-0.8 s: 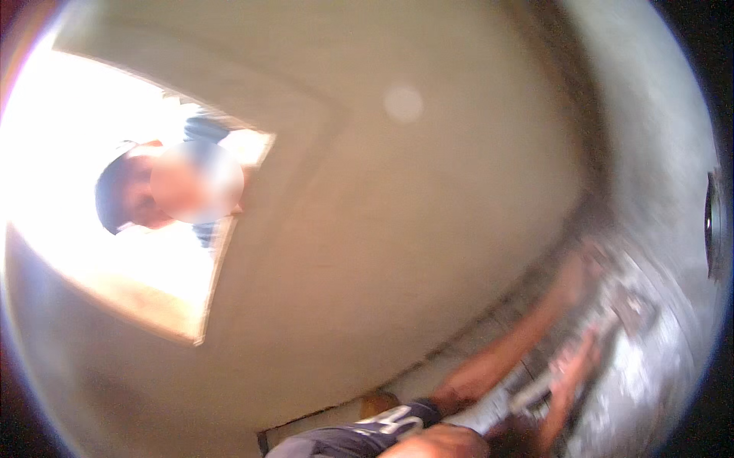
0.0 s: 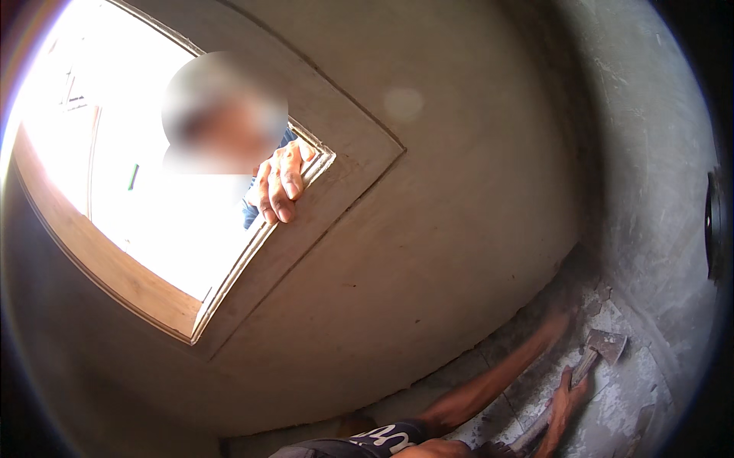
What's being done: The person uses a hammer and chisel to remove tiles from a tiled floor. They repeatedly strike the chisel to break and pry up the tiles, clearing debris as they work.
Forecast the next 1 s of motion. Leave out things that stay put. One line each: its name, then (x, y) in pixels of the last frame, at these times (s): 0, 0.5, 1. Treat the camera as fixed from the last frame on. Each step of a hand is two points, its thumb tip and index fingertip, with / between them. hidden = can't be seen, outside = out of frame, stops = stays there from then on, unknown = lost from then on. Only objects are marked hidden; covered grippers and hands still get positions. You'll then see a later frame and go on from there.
hatchet-style hammer with wooden handle: (583, 368) (601, 372) (589, 379)
dark metal chisel: hidden (593, 329) (578, 338)
left hand: (569, 324)/(570, 317) (579, 348)/(581, 337) (559, 360)/(561, 342)
right hand: (571, 367)/(585, 365) (585, 381)/(607, 375) (575, 393)/(596, 388)

